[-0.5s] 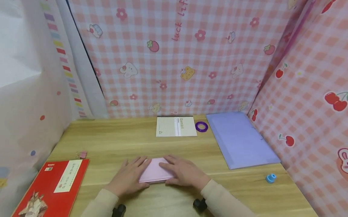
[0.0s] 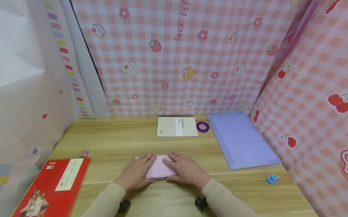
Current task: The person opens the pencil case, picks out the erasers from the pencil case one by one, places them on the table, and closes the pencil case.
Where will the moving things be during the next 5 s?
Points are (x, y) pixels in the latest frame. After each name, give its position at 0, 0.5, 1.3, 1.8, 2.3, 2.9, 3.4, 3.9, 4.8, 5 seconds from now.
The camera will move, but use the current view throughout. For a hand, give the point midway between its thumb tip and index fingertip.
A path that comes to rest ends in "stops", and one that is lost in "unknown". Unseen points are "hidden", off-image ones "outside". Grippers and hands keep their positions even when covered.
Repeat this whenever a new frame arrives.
pink pencil case: (160, 166) (160, 167) (160, 167) (158, 167) (159, 163) (155, 160) (151, 158) stops
pink eraser: hidden hidden hidden (168, 156) (168, 156) (168, 156) (168, 156) (168, 156) (161, 155) (160, 155)
left hand: (156, 165) (156, 165) (151, 164) (138, 164) (140, 164) (139, 164) (135, 162) stops
right hand: (164, 166) (164, 166) (167, 165) (178, 155) (178, 141) (172, 134) (167, 132) (167, 132) (163, 154) (162, 154)

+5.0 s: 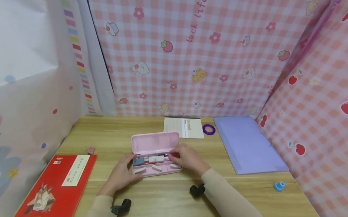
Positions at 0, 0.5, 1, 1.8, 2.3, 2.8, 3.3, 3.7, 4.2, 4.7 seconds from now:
pink eraser: (172, 156) (171, 156) (188, 148) (207, 148) stops
right hand: (168, 154) (168, 154) (183, 147) (202, 145) (202, 144) (184, 146) (163, 156) stops

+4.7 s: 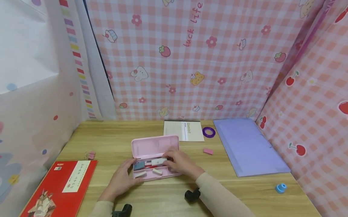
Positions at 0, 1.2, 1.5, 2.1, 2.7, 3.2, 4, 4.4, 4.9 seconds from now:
long white eraser: (159, 162) (199, 157) stops
right hand: (163, 158) (201, 155) (201, 156) (201, 155) (189, 152) (162, 157) (143, 163) stops

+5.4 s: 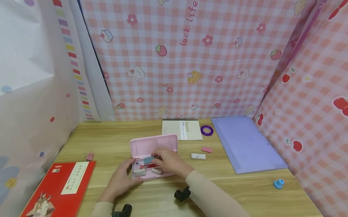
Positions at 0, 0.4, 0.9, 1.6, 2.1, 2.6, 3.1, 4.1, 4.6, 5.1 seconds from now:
blue eraser: (149, 160) (183, 156) (217, 156) (215, 158) stops
small white eraser: (139, 172) (139, 172) (139, 172) (139, 172) (139, 172) (139, 172) (139, 172) (139, 173) (140, 174) (179, 162)
right hand: (152, 157) (184, 153) (216, 153) (214, 156) (212, 156) (209, 152) (181, 153) (141, 169) (141, 170) (179, 160)

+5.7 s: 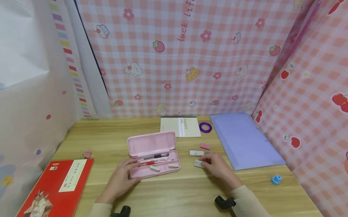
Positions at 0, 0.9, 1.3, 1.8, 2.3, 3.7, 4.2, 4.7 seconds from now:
small white eraser: (173, 166) (173, 166) (173, 166) (173, 166) (172, 166) (186, 160) (219, 161) (216, 166)
right hand: (198, 160) (196, 161) (196, 160) (185, 158) (170, 162) (183, 157) (213, 159) (211, 162)

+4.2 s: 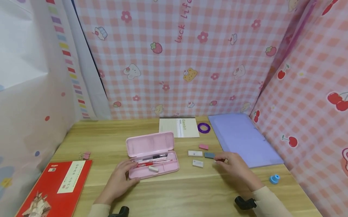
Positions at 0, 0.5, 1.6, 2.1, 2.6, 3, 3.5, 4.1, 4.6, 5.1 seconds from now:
small white eraser: (154, 169) (154, 169) (154, 169) (154, 169) (154, 169) (153, 169) (153, 169) (196, 172) (209, 175) (209, 172)
right hand: (212, 159) (210, 162) (210, 162) (196, 154) (160, 164) (151, 166) (151, 166) (192, 168) (206, 171) (205, 170)

